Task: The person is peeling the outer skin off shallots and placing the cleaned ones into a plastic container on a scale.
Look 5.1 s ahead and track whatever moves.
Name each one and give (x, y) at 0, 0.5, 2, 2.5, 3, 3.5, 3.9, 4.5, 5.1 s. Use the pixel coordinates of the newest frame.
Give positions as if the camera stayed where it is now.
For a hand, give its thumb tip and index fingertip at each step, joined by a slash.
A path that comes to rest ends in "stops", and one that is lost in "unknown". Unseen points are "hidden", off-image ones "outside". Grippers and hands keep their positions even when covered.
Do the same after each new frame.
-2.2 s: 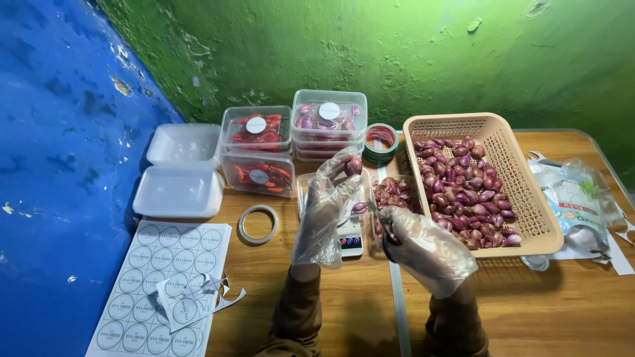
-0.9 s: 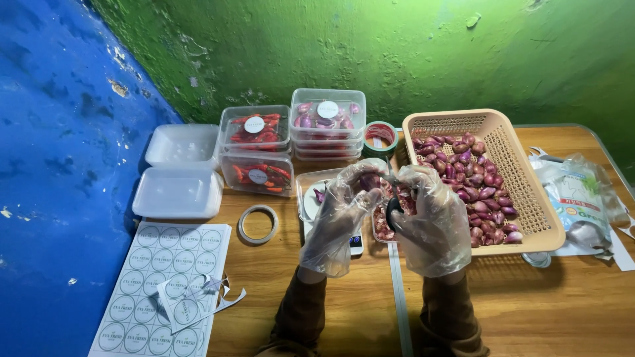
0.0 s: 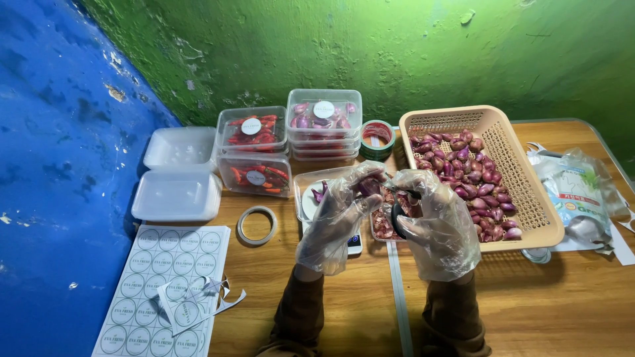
black-handled scissors: (397, 207) (400, 208) (415, 215) (423, 215) (410, 217) (415, 221) stops
purple shallot: (369, 186) (370, 188) (390, 197) (393, 200) (390, 190) (392, 193) (388, 195) stops
left hand: (384, 200)/(386, 173) (385, 198)/(387, 173) (386, 214)/(396, 173) (399, 213)/(408, 180) (396, 205)/(397, 165) (394, 196)/(399, 169) (403, 210)/(401, 175) (400, 211)/(401, 174) (398, 206)/(401, 172)
right hand: (397, 215)/(397, 183) (396, 217)/(400, 182) (394, 202)/(414, 179) (395, 205)/(411, 186) (394, 219)/(408, 206) (394, 226)/(407, 217) (393, 234)/(412, 223) (386, 223)/(398, 219) (386, 221)/(401, 223)

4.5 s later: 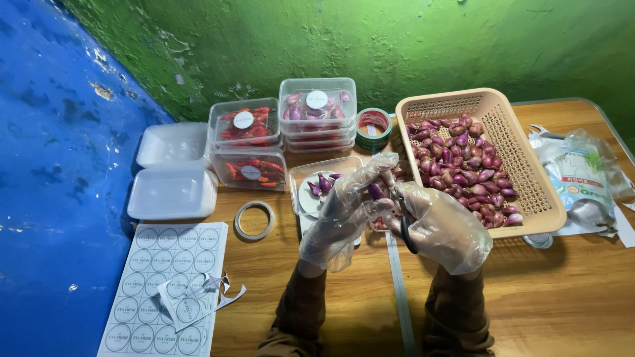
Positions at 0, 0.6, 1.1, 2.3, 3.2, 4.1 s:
black-handled scissors: (404, 217) (404, 214) (404, 215) (430, 200) (416, 207) (414, 198)
left hand: (391, 202)/(392, 163) (390, 197)/(392, 161) (389, 202)/(387, 153) (387, 198)/(381, 145) (364, 177)/(370, 142) (380, 175)/(393, 153)
right hand: (378, 215)/(391, 210) (378, 212)/(395, 214) (380, 214)/(396, 217) (404, 208)/(408, 183) (399, 206)/(406, 191) (413, 203)/(412, 192)

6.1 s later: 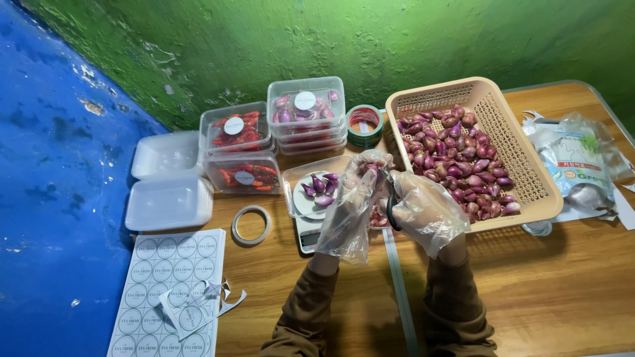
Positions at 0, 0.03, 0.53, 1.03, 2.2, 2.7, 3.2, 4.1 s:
black-handled scissors: (392, 200) (392, 200) (395, 198) (394, 200) (405, 202) (406, 192) (391, 199) (393, 198)
left hand: (374, 172)/(380, 154) (376, 171)/(379, 157) (358, 175)/(385, 168) (345, 189)/(373, 160) (382, 168)/(390, 154) (367, 174)/(384, 166) (372, 164)/(382, 157) (377, 168)/(381, 156)
right hand: (408, 187)/(396, 193) (406, 189)/(393, 194) (380, 188)/(396, 196) (391, 202)/(396, 202) (399, 202)/(398, 205) (392, 194)/(393, 199) (385, 198)/(391, 204) (382, 195)/(397, 202)

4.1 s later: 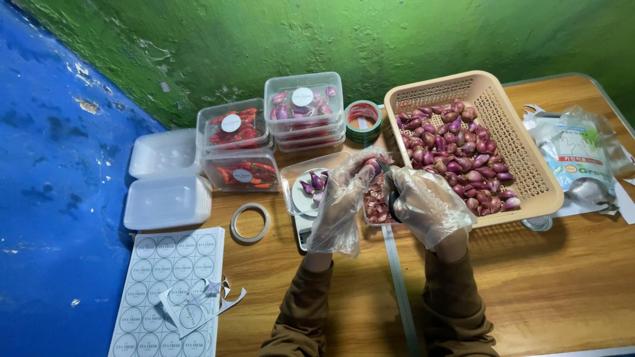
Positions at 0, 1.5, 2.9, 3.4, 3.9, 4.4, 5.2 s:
black-handled scissors: (392, 194) (390, 193) (399, 202) (397, 202) (399, 203) (397, 212) (396, 211)
purple shallot: (372, 168) (369, 166) (377, 170) (380, 173) (380, 180) (376, 184) (374, 186)
left hand: (375, 164)/(380, 152) (356, 169)/(370, 150) (378, 175)/(383, 154) (371, 183)/(374, 156) (370, 186)/(387, 164) (360, 205)/(365, 179) (352, 183)/(379, 171)
right hand: (381, 192)/(396, 199) (425, 227)/(393, 187) (376, 194)/(395, 188) (378, 205)/(399, 192) (374, 208)/(391, 201) (406, 188)/(383, 187) (363, 206)/(381, 206)

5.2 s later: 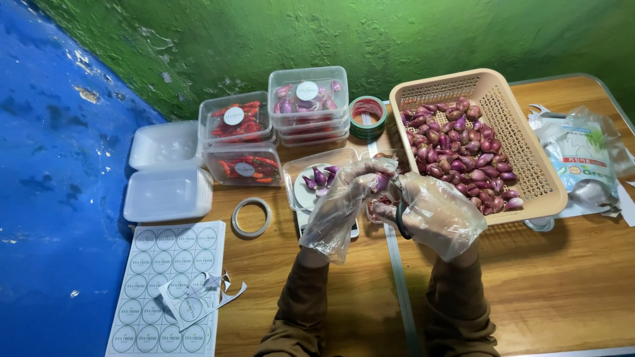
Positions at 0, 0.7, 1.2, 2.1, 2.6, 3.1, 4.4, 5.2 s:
black-handled scissors: (401, 208) (402, 210) (404, 212) (403, 210) (404, 212) (407, 213) (410, 224) (402, 225)
purple shallot: (380, 182) (379, 182) (380, 183) (379, 183) (380, 185) (381, 188) (387, 198) (384, 192)
left hand: (359, 179)/(385, 167) (374, 187)/(393, 166) (381, 171)/(397, 170) (378, 175)/(391, 165) (381, 178)/(395, 170) (384, 180)/(396, 169) (396, 202)/(405, 186) (393, 196)/(405, 185)
right hand: (368, 203)/(385, 202) (361, 200)/(386, 206) (369, 205)/(389, 203) (361, 211)/(382, 212) (364, 215)/(382, 219) (370, 210)/(394, 210) (378, 225)/(403, 219) (374, 222)/(393, 207)

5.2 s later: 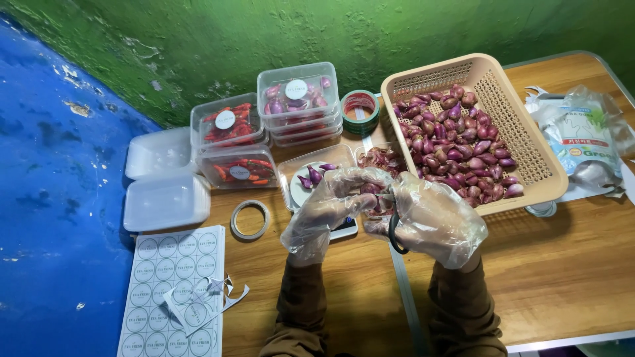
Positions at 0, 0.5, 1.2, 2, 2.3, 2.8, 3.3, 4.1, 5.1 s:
black-handled scissors: (394, 221) (395, 221) (394, 219) (394, 221) (412, 205) (410, 196) (405, 193) (405, 195) (413, 200)
left hand: (379, 194)/(391, 182) (378, 198)/(389, 180) (382, 201)/(391, 183) (380, 199)/(387, 182) (378, 190)/(382, 169) (382, 189)/(381, 165) (381, 195)/(384, 170) (380, 193)/(384, 172) (378, 186)/(383, 162)
right hand: (365, 220)/(385, 204) (367, 220)/(383, 197) (372, 221)/(382, 189) (375, 224)/(382, 182) (387, 222)/(390, 175) (375, 184)/(387, 174) (375, 184)/(382, 171) (387, 185)/(388, 170) (381, 191)/(392, 171)

